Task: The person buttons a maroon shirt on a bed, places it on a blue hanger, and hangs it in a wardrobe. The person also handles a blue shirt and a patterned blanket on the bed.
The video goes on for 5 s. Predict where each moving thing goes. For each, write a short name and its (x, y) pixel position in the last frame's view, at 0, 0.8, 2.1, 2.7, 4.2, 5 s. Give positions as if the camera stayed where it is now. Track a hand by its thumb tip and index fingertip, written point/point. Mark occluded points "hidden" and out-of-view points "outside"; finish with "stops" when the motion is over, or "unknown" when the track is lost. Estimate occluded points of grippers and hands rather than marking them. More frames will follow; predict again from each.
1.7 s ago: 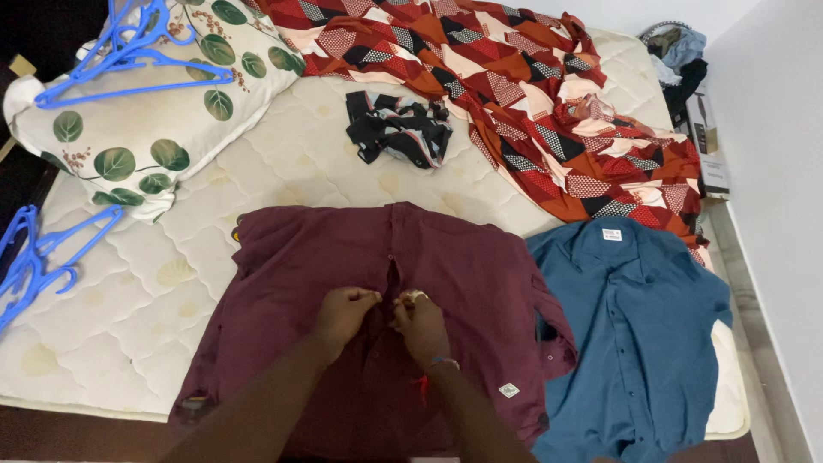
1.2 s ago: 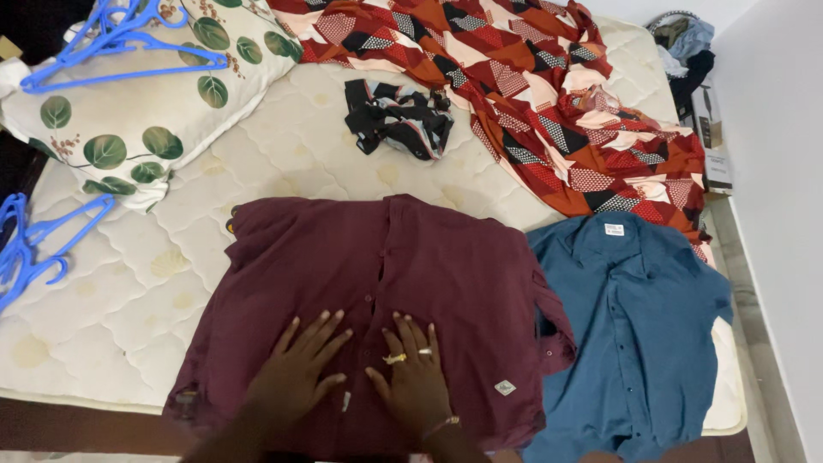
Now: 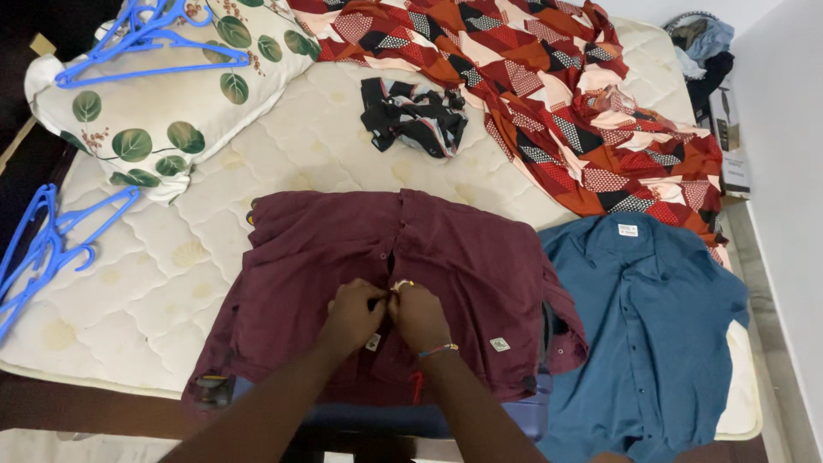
maroon shirt: (390, 298) (396, 302) (392, 306) (390, 316) (373, 332) (370, 337)
left hand: (382, 303)/(384, 295) (391, 298)/(384, 307) (351, 313)/(354, 301) (344, 345)/(342, 330) (317, 360)/(322, 341) (320, 355)/(300, 301)
right hand: (393, 296)/(398, 296) (395, 303)/(392, 306) (411, 327)/(399, 317) (423, 334)/(425, 327) (406, 351)/(409, 336) (388, 364)/(413, 325)

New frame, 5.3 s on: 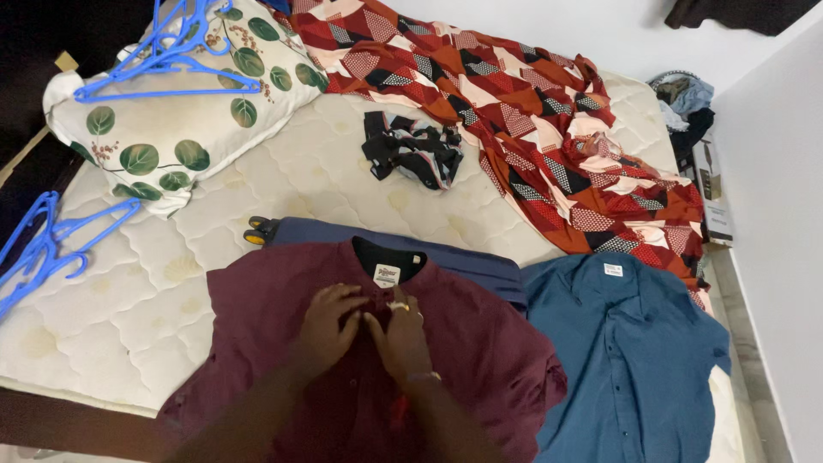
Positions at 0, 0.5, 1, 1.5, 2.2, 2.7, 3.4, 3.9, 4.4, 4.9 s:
maroon shirt: (366, 360) (370, 351) (374, 351) (383, 338) (382, 332) (371, 331) (386, 303) stops
blue plastic hanger: (33, 247) (33, 247) (33, 247) (33, 247) (33, 247) (33, 247) (33, 247) (33, 247) (33, 247) (45, 284)
left hand: (355, 317)/(361, 299) (372, 320)/(357, 289) (268, 243)/(285, 239) (315, 255)/(326, 246) (319, 296)/(331, 230) (295, 265)/(304, 233) (79, 339)/(94, 333) (11, 377)/outside (49, 355)/(50, 340) (46, 362)/(26, 346)
right hand: (369, 319)/(394, 293) (413, 300)/(415, 298) (491, 274)/(486, 272) (476, 278)/(488, 259) (446, 273)/(477, 253) (391, 259)/(384, 239) (143, 274)/(138, 281) (95, 306)/(87, 302) (118, 280)/(114, 281) (75, 261)/(67, 272)

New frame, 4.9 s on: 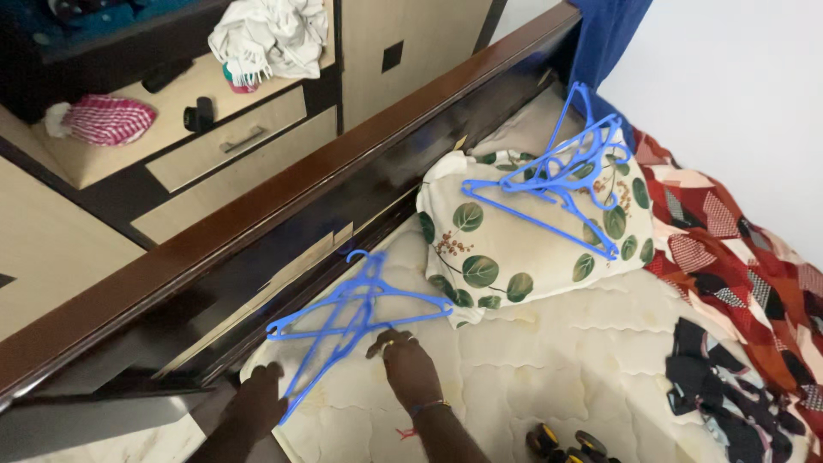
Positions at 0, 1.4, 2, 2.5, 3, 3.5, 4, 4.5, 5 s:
blue plastic hanger: (337, 337) outside outside outside outside outside outside hidden hidden
left hand: (288, 402)/(282, 372) outside outside outside outside outside outside outside outside
right hand: (390, 357)/(375, 362) outside outside outside outside outside outside outside outside

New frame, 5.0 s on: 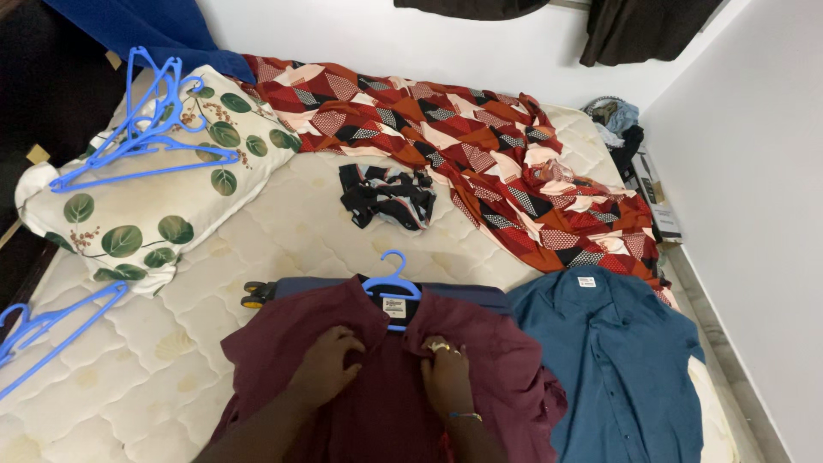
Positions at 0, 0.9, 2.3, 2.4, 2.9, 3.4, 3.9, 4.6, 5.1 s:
left hand: (359, 370)/(361, 347) (369, 354)/(377, 340) (364, 389)/(362, 354) (366, 374)/(364, 346) (374, 352)/(372, 350) (374, 352)/(376, 349) (380, 346)/(380, 356) (376, 353)/(371, 346) (386, 353)/(374, 323)
right hand: (427, 357)/(427, 348) (397, 340)/(404, 351) (399, 353)/(401, 352) (393, 355)/(396, 352) (383, 352)/(388, 346) (387, 349)/(393, 349) (390, 353)/(391, 355) (389, 353)/(389, 355) (414, 336)/(419, 326)

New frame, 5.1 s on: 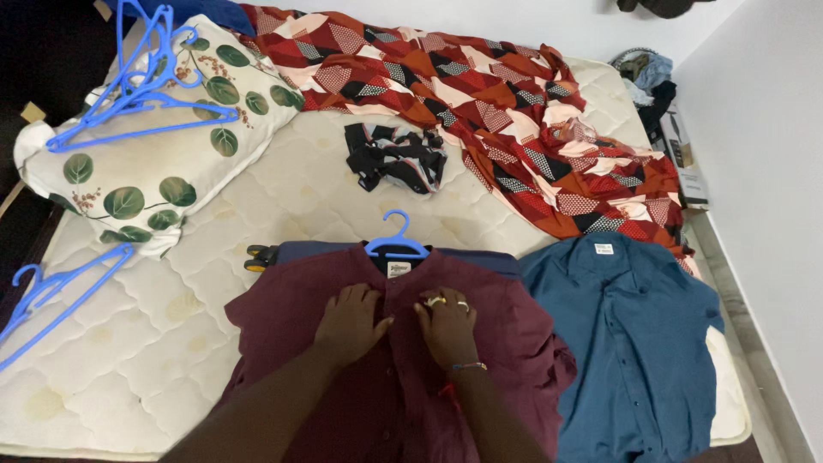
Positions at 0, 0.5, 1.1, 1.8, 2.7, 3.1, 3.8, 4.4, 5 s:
maroon shirt: (396, 360) (393, 340) (393, 320) (375, 346) (370, 344) (366, 340) (367, 342) (369, 343) (365, 354)
left hand: (389, 325)/(377, 296) (376, 334)/(365, 271) (377, 310)/(380, 274) (371, 327)/(374, 318) (374, 327)/(376, 324) (378, 319)/(374, 330) (371, 318)/(371, 326) (367, 324)/(367, 312) (354, 394)/(363, 368)
right hand: (418, 310)/(423, 298) (418, 308)/(432, 277) (415, 281)/(420, 275) (388, 312)/(398, 308) (382, 329)/(384, 325) (384, 333)/(382, 330) (374, 324)/(378, 327) (380, 326)/(379, 330) (372, 384)/(385, 369)

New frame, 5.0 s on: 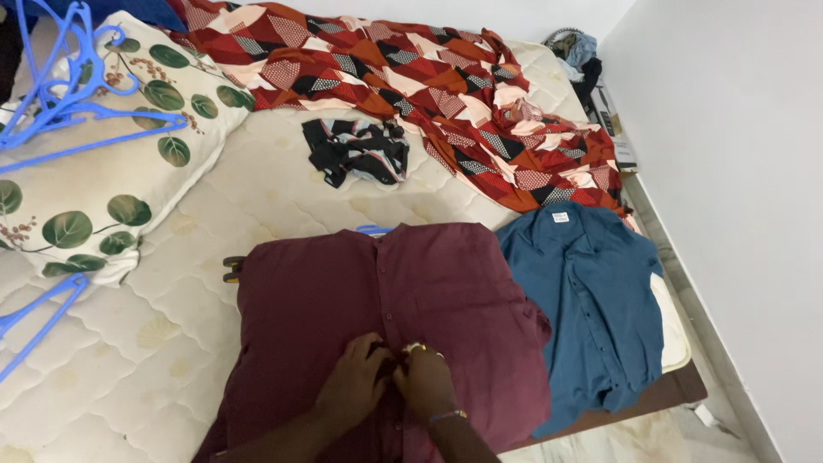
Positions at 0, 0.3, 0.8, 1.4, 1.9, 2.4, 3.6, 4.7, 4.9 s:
maroon shirt: (386, 342) (385, 351) (386, 352) (389, 353) (389, 355) (384, 357) (406, 329) (412, 342) (415, 346)
left hand: (384, 380)/(388, 355) (392, 377)/(389, 358) (396, 372)/(398, 363) (394, 368)/(395, 366) (395, 369)/(396, 370) (392, 372)/(392, 376) (379, 328)/(360, 287) (413, 358)/(409, 339) (416, 362)/(407, 348)
right hand: (397, 369)/(406, 353) (411, 363)/(415, 361) (412, 362)/(417, 361) (406, 377)/(408, 365) (408, 377)/(406, 372) (400, 378)/(403, 377) (461, 307)/(463, 272) (428, 356)/(429, 344) (434, 352)/(438, 342)

